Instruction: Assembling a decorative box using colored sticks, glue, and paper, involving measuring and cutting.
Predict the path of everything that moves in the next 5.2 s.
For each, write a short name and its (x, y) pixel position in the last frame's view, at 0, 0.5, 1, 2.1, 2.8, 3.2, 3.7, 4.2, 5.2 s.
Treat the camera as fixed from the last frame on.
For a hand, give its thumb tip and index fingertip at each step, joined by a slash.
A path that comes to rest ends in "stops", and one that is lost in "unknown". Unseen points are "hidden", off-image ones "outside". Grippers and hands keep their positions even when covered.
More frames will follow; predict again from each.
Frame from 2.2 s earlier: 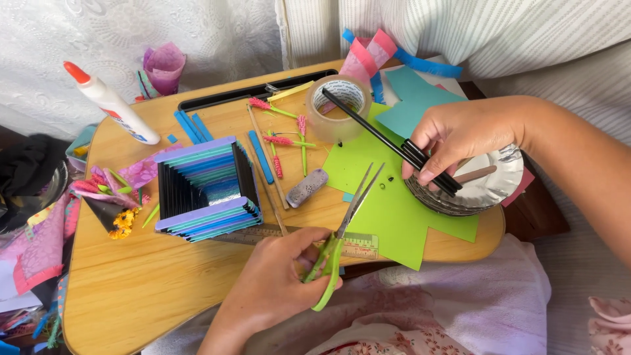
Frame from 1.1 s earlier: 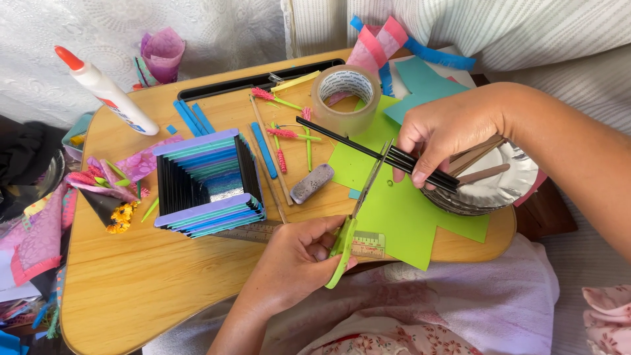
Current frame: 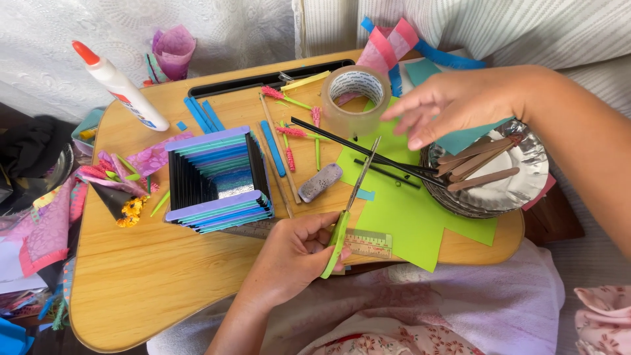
green-handled scissors: (347, 211) (353, 216) (355, 216) (363, 222) (330, 209) (319, 55) (365, 44) (413, 87) (397, 77)
black stick: (369, 153) (378, 157) (381, 157) (398, 164) (369, 115) (380, 101) (388, 117) (389, 124) (389, 135)
black stick: hidden hidden hidden hidden (425, 173) (425, 173) (421, 130) (414, 130) (401, 131)
left hand: (348, 254)/(352, 219) (352, 259)/(355, 223) (351, 254)/(354, 224) (357, 259)/(365, 223) (349, 260)/(330, 212) (367, 92)/(327, 64) (371, 88)/(364, 43) (386, 126)/(395, 87) (384, 121)/(386, 91)
right hand: (417, 146)/(383, 123) (403, 168)/(366, 158) (407, 172)/(369, 159) (425, 184)/(386, 168) (415, 158)/(399, 142) (414, 149)/(407, 141) (421, 127)/(427, 49) (398, 131)/(403, 66) (393, 135)/(398, 72)

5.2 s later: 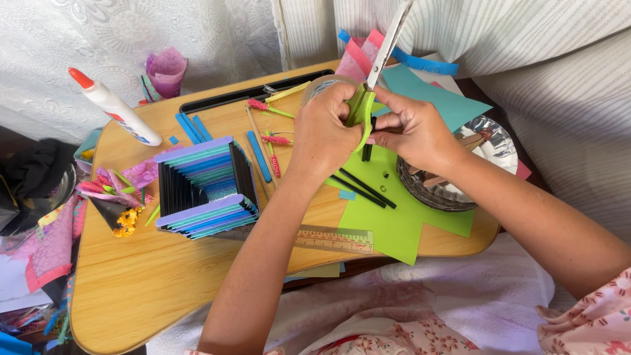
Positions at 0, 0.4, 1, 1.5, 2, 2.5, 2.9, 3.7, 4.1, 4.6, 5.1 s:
green-handled scissors: (368, 89) (359, 85) (353, 179) (354, 179) (355, 179) (369, 168) (368, 164) (359, 147) (346, 157) stops
black stick: (366, 143) (366, 135) (423, 143) (410, 143) (410, 145) (423, 137) (420, 135) (409, 98) (373, 119) (321, 132) (310, 145)
black stick: (371, 139) (371, 136) (428, 138) (415, 139) (415, 141) (426, 133) (425, 132) (412, 99) (367, 119) (304, 130) (289, 141)
left hand: (359, 130)/(359, 102) (363, 128)/(355, 98) (354, 219)/(351, 187) (356, 217)/(355, 186) (356, 216)/(360, 185) (374, 198)/(380, 188) (369, 194)/(377, 181) (347, 171)/(343, 164) (347, 200)/(348, 196) (76, 109)/(22, 78) (127, 128)/(120, 97)
right hand: (371, 143)/(370, 84) (372, 138)/(367, 76) (427, 142)/(363, 84) (414, 145)/(347, 87) (414, 146)/(357, 86) (422, 135)/(378, 85) (418, 132)/(377, 82) (414, 96)/(401, 71) (374, 110)/(362, 81) (328, 122)/(316, 91) (314, 138)/(301, 111)

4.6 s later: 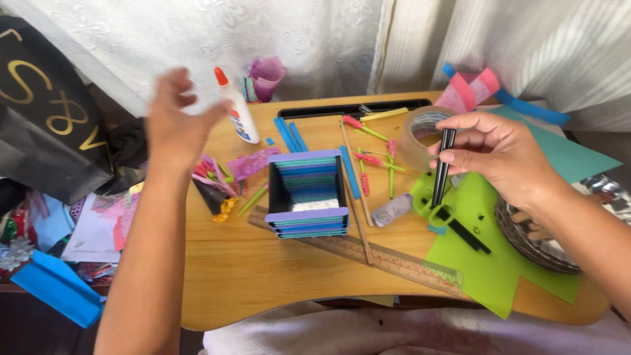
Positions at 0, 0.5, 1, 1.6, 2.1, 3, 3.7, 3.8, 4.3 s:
white glue bottle with orange tip: (239, 110) (242, 114) (194, 61) (243, 74) (243, 62) (316, 96) stops
black stick: (441, 168) (420, 178) (420, 179) (455, 193) (481, 234) (463, 248) (459, 251) stops
black stick: (446, 168) (424, 177) (424, 179) (461, 195) (489, 235) (471, 251) (467, 254) stops
left hand: (227, 110)/(192, 77) (245, 130)/(244, 100) (219, 72)/(214, 62) (242, 106)/(232, 81) (218, 53)/(233, 50) (329, 107)/(317, 78) (333, 107)/(322, 81) stops
right hand: (452, 159)/(444, 127) (426, 171)/(416, 142) (426, 173)/(419, 157) (467, 192)/(466, 175) (495, 240)/(507, 221) (469, 259)/(482, 241) (464, 262)/(476, 246) stops

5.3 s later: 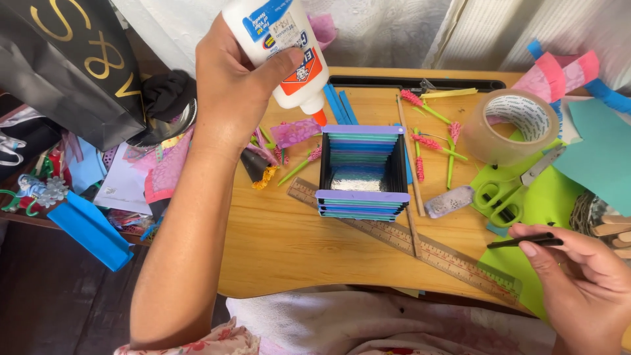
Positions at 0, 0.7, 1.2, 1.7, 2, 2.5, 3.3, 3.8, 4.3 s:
white glue bottle with orange tip: (278, 51) (287, 53) (249, 56) (271, 108) (276, 111) (278, 82) (395, 104) (335, 56) (291, 48)
left hand: (295, 58)/(276, 25) (303, 61)/(286, 27) (250, 59)/(246, 41) (289, 129)/(272, 90) (294, 133)/(277, 93) (282, 93)/(276, 71) (405, 125)/(395, 87) (322, 46)/(326, 39) (277, 54)/(299, 36)

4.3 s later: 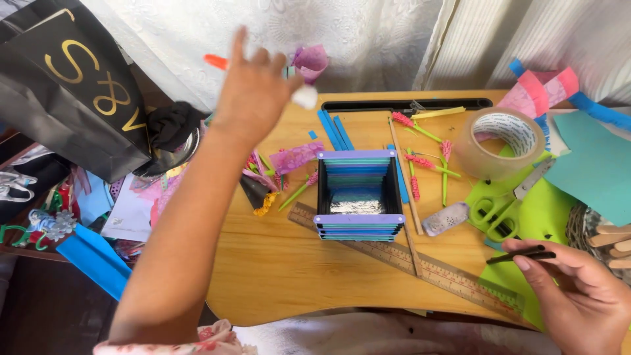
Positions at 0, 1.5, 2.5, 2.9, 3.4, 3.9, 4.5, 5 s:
white glue bottle with orange tip: (281, 87) (280, 101) stops
black stick: (516, 254) (471, 197) (314, 189) (316, 192) stops
black stick: (525, 257) (470, 195) (557, 227) (583, 287) (583, 292) stops
left hand: (268, 93)/(288, 76) (448, 251)/(535, 106) (311, 233)/(305, 115) (310, 236)/(309, 120) (307, 236)/(312, 125) (308, 238)/(314, 129) stops
right hand: (524, 266)/(533, 248) (478, 174)/(475, 149) (570, 224)/(567, 192) (624, 268)/(606, 248) (624, 270)/(607, 251) (626, 270)/(606, 252) (618, 273)/(600, 258) (618, 279)/(601, 258)

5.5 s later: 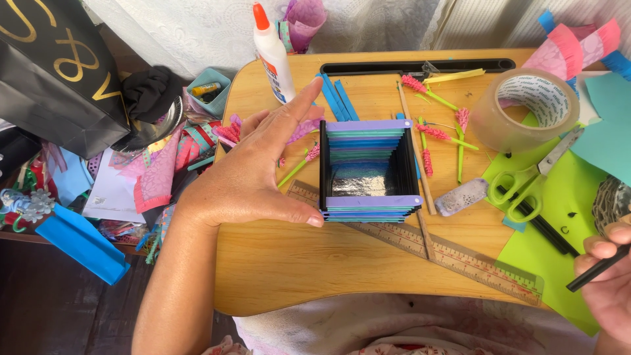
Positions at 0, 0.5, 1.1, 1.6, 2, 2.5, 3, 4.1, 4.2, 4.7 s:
black stick: (604, 264) (591, 234) (442, 160) (430, 159) (429, 161) (412, 153) (411, 157) (412, 162) stops
left hand: (312, 225)/(315, 92) (311, 222)/(303, 73) (415, 238)/(482, 69) (415, 213)/(497, 58) (413, 208)/(495, 51) (398, 203)/(446, 55) (395, 205)/(443, 64) (400, 214)/(445, 73) stops
right hand: outside (605, 229)/(602, 195) (456, 134)/(443, 95) (433, 133)/(422, 102) (425, 139)/(416, 100) (472, 115)/(457, 80) (484, 132)/(469, 100) (478, 141)/(464, 113) (478, 142)/(464, 114) (475, 145)/(461, 120)

